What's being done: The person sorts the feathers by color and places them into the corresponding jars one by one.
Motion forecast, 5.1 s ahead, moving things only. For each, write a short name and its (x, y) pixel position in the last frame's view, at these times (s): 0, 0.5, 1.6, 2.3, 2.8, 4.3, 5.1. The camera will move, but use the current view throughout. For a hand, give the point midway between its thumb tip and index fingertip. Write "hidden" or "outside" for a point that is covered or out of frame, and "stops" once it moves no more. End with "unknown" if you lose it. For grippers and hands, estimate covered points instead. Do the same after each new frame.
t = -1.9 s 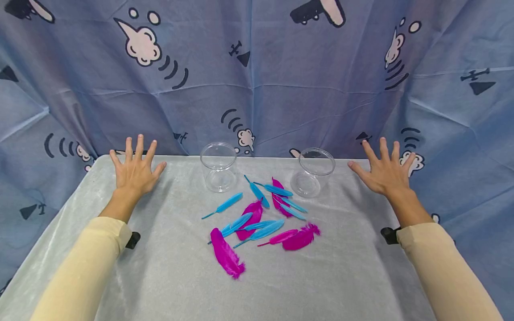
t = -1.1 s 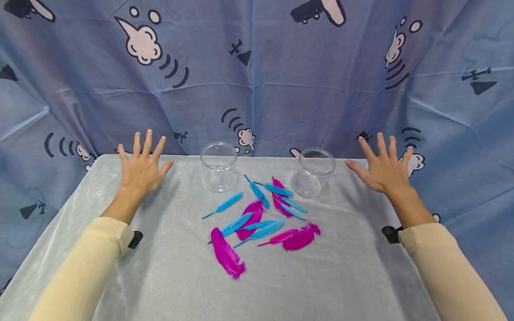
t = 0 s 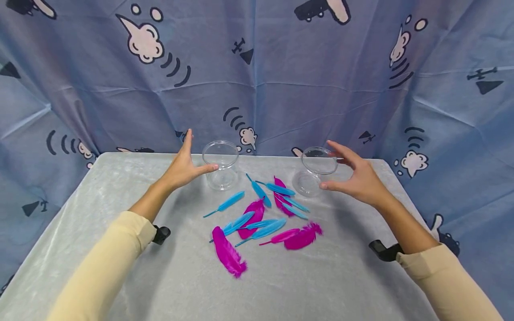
small light blue feather: (296, 204) (296, 204) (296, 204) (295, 202) (297, 199) (284, 150) (256, 137)
left hand: (213, 146) (219, 151) (229, 159) stops
right hand: (330, 165) (316, 193) (309, 205) (310, 204) (314, 199) (307, 145) (276, 128)

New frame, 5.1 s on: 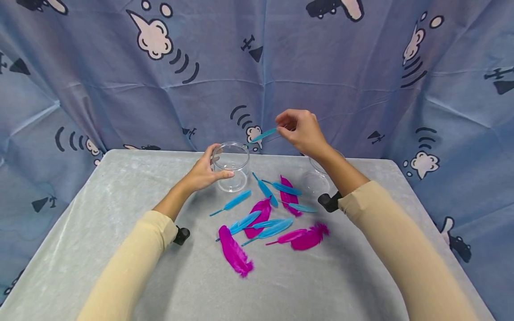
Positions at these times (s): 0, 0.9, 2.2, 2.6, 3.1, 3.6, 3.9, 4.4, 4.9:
small light blue feather: (264, 136) (235, 157) (236, 177) stops
small light blue feather: (301, 208) (301, 208) (301, 208) (300, 207) (301, 206) (303, 206) (304, 203) (305, 193) (297, 170)
right hand: (285, 126) (251, 146) (306, 201) (312, 207) (313, 208) (316, 209) (319, 206) (323, 195) (315, 173)

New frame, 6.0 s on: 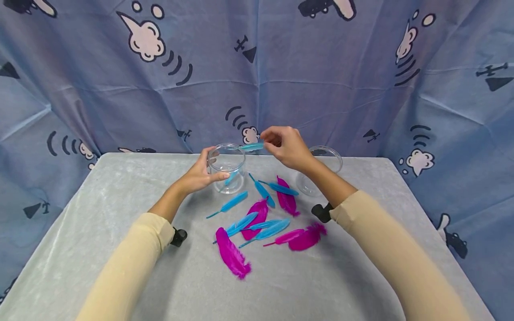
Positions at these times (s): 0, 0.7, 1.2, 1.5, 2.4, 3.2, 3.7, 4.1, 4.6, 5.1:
small light blue feather: (252, 146) (233, 154) (233, 177) (233, 177) hidden hidden hidden hidden hidden hidden
right hand: (271, 142) (250, 149) (248, 153) (266, 162) (297, 186) (300, 195) (300, 197) (301, 198) (303, 192) (304, 180)

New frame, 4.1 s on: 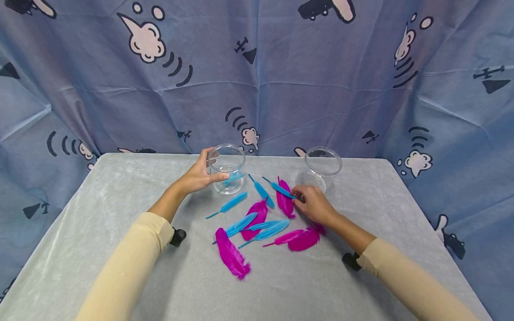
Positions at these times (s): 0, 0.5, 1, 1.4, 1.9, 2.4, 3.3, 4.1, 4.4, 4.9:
blue feather: (281, 190) (282, 187) (285, 182) (282, 175) (278, 159) (269, 146) (240, 154) (233, 176) hidden hidden
right hand: (300, 198) (303, 192) (303, 181) (303, 174) (298, 158) (289, 145) (258, 147) (259, 157) (272, 178) (276, 197)

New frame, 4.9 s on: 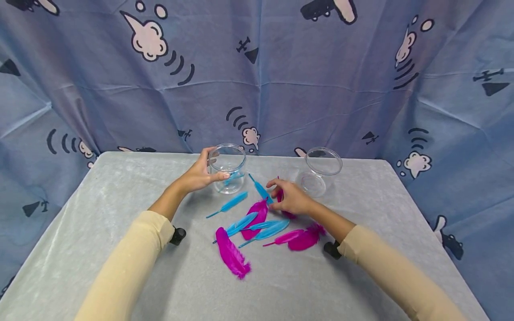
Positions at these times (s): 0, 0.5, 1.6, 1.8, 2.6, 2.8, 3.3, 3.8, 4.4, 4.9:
blue feather: (263, 192) (262, 191) (269, 171) (270, 165) (271, 147) (268, 141) (252, 150) (237, 154) (232, 162) (236, 171)
right hand: (277, 197) (278, 197) (291, 172) (293, 167) (296, 148) (293, 141) (273, 143) (256, 145) (248, 153) (247, 154)

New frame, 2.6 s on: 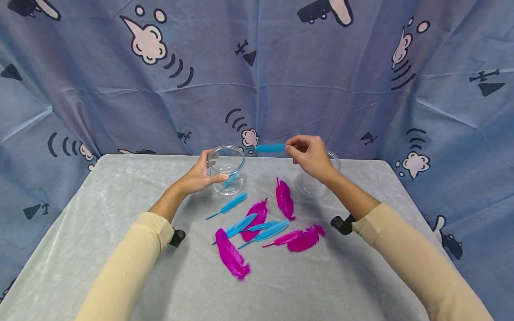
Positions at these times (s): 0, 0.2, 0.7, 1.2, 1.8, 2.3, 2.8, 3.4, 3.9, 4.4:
blue feather: (270, 148) (267, 142) (251, 151) (236, 155) (231, 163) (236, 172) (232, 178) hidden hidden hidden
right hand: (294, 148) (292, 142) (272, 144) (255, 146) (247, 154) (246, 155) (267, 171) (283, 202) (289, 215) (290, 221)

